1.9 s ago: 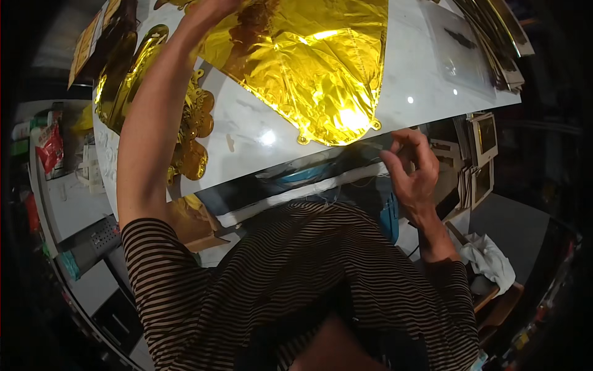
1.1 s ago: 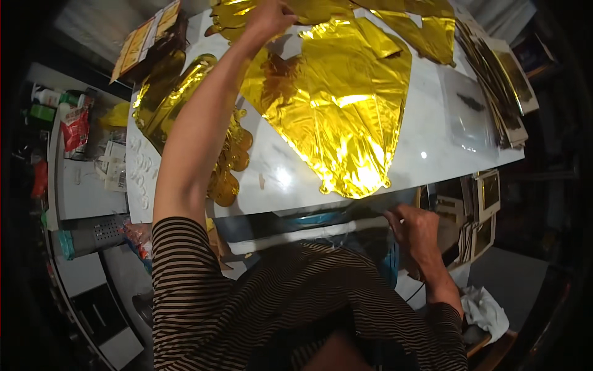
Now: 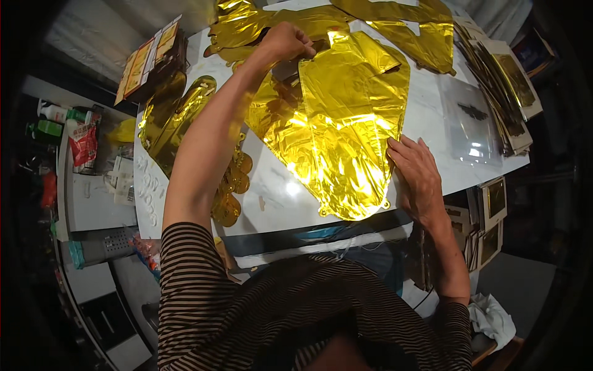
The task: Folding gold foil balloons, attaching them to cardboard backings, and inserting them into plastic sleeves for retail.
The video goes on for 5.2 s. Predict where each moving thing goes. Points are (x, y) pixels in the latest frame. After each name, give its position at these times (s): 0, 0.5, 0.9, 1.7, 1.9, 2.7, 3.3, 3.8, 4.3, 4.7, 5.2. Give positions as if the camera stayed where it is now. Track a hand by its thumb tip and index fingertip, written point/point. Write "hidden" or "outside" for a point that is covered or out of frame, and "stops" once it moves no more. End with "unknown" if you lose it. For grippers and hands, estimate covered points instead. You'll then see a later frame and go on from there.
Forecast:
gold foil balloon: (338, 125) (339, 121) (333, 123) (349, 122) (345, 124) (345, 127) (353, 132) (335, 135) (339, 132) (346, 125) (325, 125)
left hand: (310, 51)/(303, 49) (307, 57)/(301, 52) (295, 54)/(286, 41) (319, 155)/(319, 111) (320, 153)/(320, 111) (320, 154)/(315, 116) (321, 156)/(318, 115) (319, 153)/(316, 112) (320, 150)/(317, 109) (322, 154)/(319, 110) (316, 137)/(317, 105)
right hand: (402, 174)/(391, 151) (405, 164)/(398, 146) (389, 81)/(383, 68) (337, 46)/(337, 33) (342, 44)/(346, 36) (326, 59)/(305, 51) (384, 30)/(383, 26) (356, 148)/(353, 125) (361, 85)/(359, 79) (334, 21)/(333, 20) (370, 121)/(357, 110)

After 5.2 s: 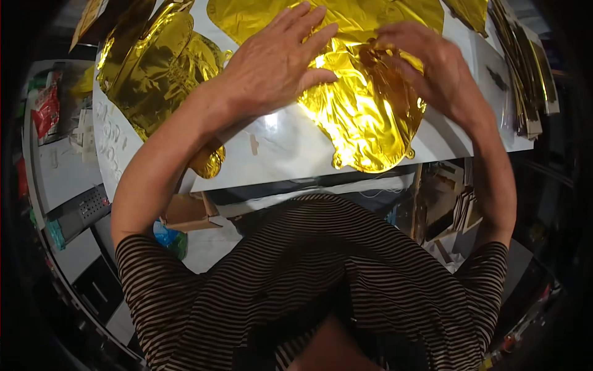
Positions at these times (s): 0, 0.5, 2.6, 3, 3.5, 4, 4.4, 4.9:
gold foil balloon: (162, 74) (162, 74) (170, 83) (182, 75) hidden hidden outside (383, 26)
left hand: (328, 65)/(334, 25) (295, 22)/outside (164, 114)/(159, 100) (161, 115)/(153, 103) (166, 54)/(152, 35) unknown
right hand: (398, 58)/(386, 41) (377, 154)/(373, 141) (178, 94)/(195, 87) (169, 35)/(187, 37) unknown

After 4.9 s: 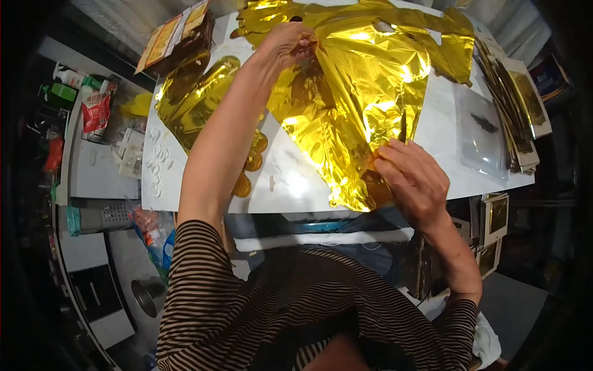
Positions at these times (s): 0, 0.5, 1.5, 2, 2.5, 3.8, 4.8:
gold foil balloon: (315, 116) (315, 116) (315, 116) (315, 116) (315, 116) (292, 90) hidden
gold foil balloon: (372, 93) (370, 118) (369, 112) (365, 116) (363, 116) (352, 118) (361, 118)
left hand: (312, 29)/(312, 30) (328, 43)/(318, 41) (325, 41)/(322, 34) (325, 67)/(324, 42) (330, 102)/(331, 69) (276, 74)/(266, 79) (319, 118)/(326, 88)
right hand: (389, 174)/(382, 161) (371, 201)/(365, 187) (355, 215)/(357, 200) (355, 216)/(356, 200) (370, 195)/(371, 168) (348, 123)/(352, 101) (351, 122)/(352, 103)

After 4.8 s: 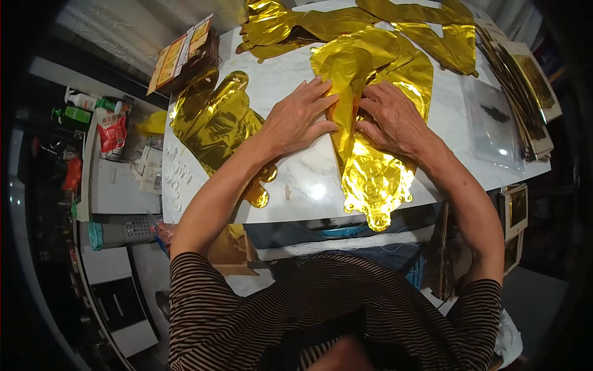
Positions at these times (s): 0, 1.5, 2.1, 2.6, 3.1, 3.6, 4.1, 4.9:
gold foil balloon: (372, 121) (383, 126) (383, 126) (387, 127) (388, 129) (389, 127) (393, 125) (390, 130)
left hand: (330, 125)/(335, 94) (353, 119)/(348, 81) (359, 114)/(357, 77) (363, 118)/(363, 82) (364, 120)/(363, 83) unknown
right hand: (362, 126)/(362, 107) (366, 190)/(349, 175) (360, 198)/(344, 177) (419, 60)/(424, 75) (370, 41)/(383, 49) (391, 36)/(400, 42) (383, 33)/(389, 38) (374, 36)/(378, 29)

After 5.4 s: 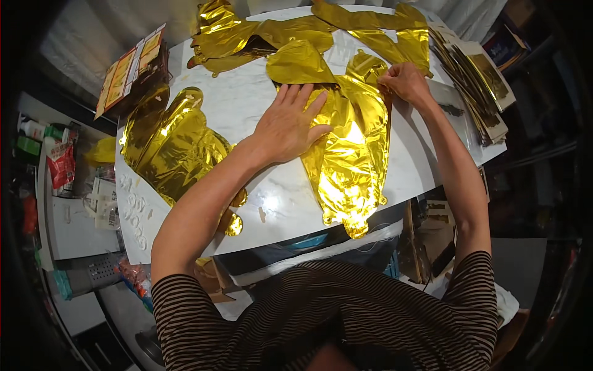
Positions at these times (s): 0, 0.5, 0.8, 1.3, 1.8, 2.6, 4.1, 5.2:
gold foil balloon: (347, 139) (347, 138) (350, 141) (350, 146) (342, 141) (331, 140) (327, 151) (327, 151)
left hand: (326, 128)/(323, 92) (325, 128)/(321, 91) (327, 130)/(324, 92) (326, 129)/(322, 92) (326, 127)/(322, 92) (322, 125)/(323, 98) (313, 150)/(318, 112) (316, 153)/(329, 120)
right hand: (377, 79)/(388, 82) (378, 72)/(383, 67) (354, 54)/(350, 49) (383, 76)/(395, 78) (330, 61)/(335, 44) (362, 133)/(345, 106) (336, 125)/(327, 106) (330, 133)/(329, 96)

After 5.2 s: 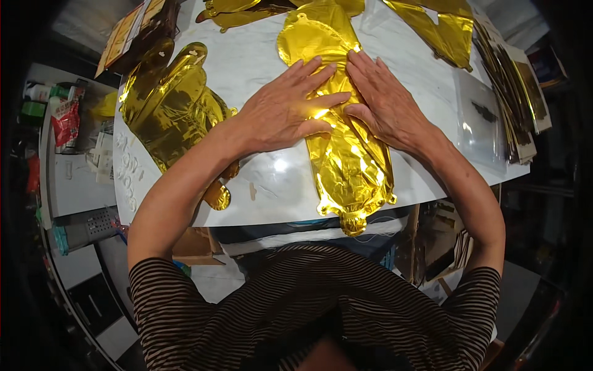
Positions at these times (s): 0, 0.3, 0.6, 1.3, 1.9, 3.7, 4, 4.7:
gold foil balloon: (343, 130) (343, 130) (330, 118) (332, 118) (330, 116) (343, 124) (343, 124) (338, 92)
left hand: (326, 128)/(347, 93) (301, 76)/(296, 47) (288, 51)/(271, 48) (296, 31)/(299, 34) (290, 21)/(297, 24) (303, 134)/(318, 86) (306, 131)/(324, 90) (307, 128)/(327, 99)
right hand: (347, 107)/(352, 65) (345, 108)/(352, 64) (342, 106)/(351, 61) (337, 109)/(351, 59) (336, 111)/(350, 60) (352, 96)/(343, 68) (412, 125)/(392, 116) (378, 102)/(372, 97)

